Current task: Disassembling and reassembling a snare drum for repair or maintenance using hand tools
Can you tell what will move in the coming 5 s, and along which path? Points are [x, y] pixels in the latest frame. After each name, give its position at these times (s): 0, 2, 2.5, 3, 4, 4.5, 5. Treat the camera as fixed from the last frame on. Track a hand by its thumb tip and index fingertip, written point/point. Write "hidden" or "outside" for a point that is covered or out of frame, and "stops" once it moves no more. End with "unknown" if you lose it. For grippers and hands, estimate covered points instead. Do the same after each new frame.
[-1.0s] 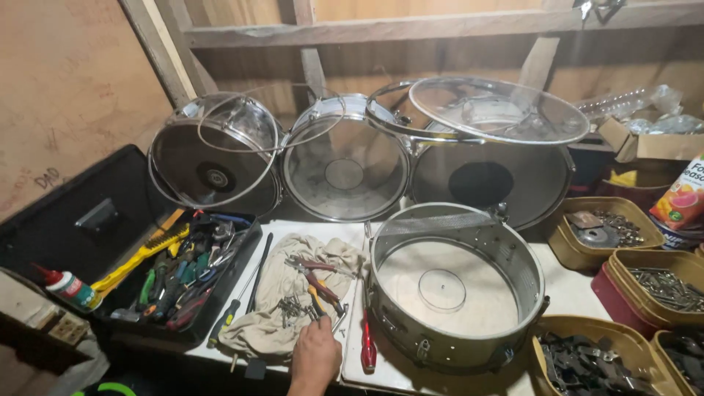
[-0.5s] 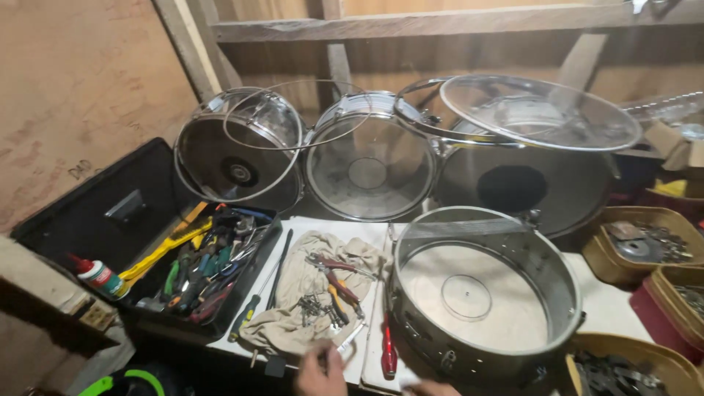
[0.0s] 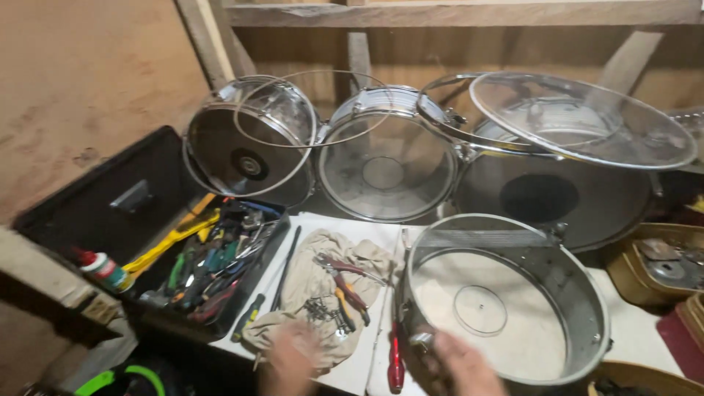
yellow and black screwdriver: [253, 310] hidden hidden [349, 380] [338, 368] stops
right hand: [437, 336]/[419, 330] [421, 323]/[425, 331] stops

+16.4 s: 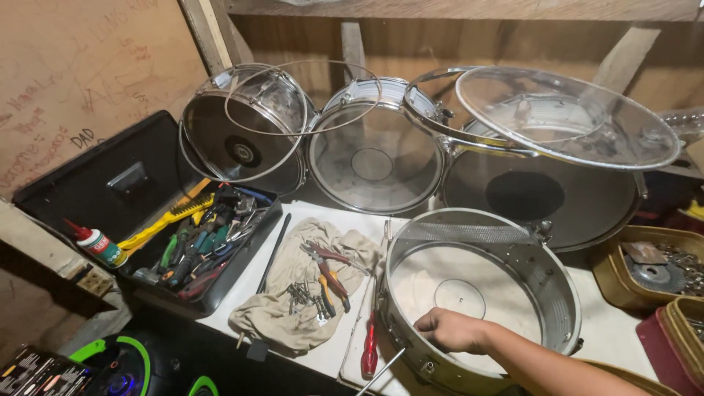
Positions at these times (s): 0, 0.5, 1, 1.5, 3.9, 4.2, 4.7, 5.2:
yellow and black screwdriver: hidden hidden hidden outside [261, 298] stops
snare wire strip: [464, 233] [464, 233] [464, 233] [464, 233] [459, 245] [470, 259] [477, 294] [464, 284]

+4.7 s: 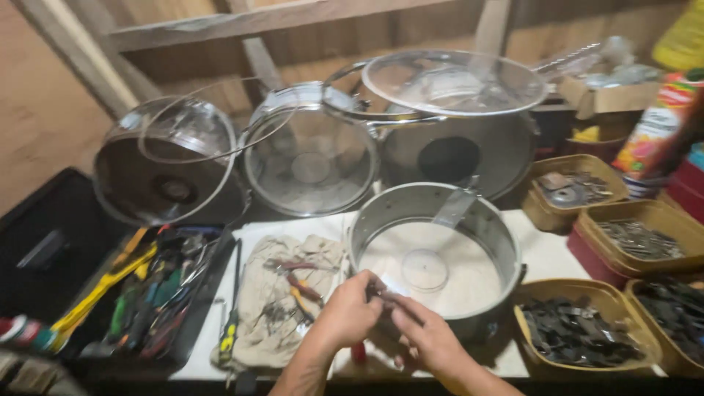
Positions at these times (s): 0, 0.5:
snare wire strip: [429, 247] [414, 242]
left hand: [376, 296]/[379, 287] [282, 357]/[277, 386]
right hand: [394, 310]/[383, 296] [374, 293]/[358, 284]

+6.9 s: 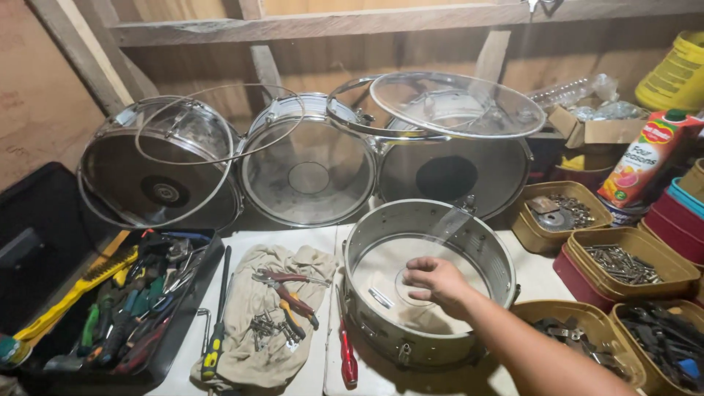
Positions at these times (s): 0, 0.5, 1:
snare wire strip: [427, 251] [429, 246] [444, 255]
right hand: [405, 274]/[407, 267] [410, 272]/[417, 257] [439, 284]/[438, 272]

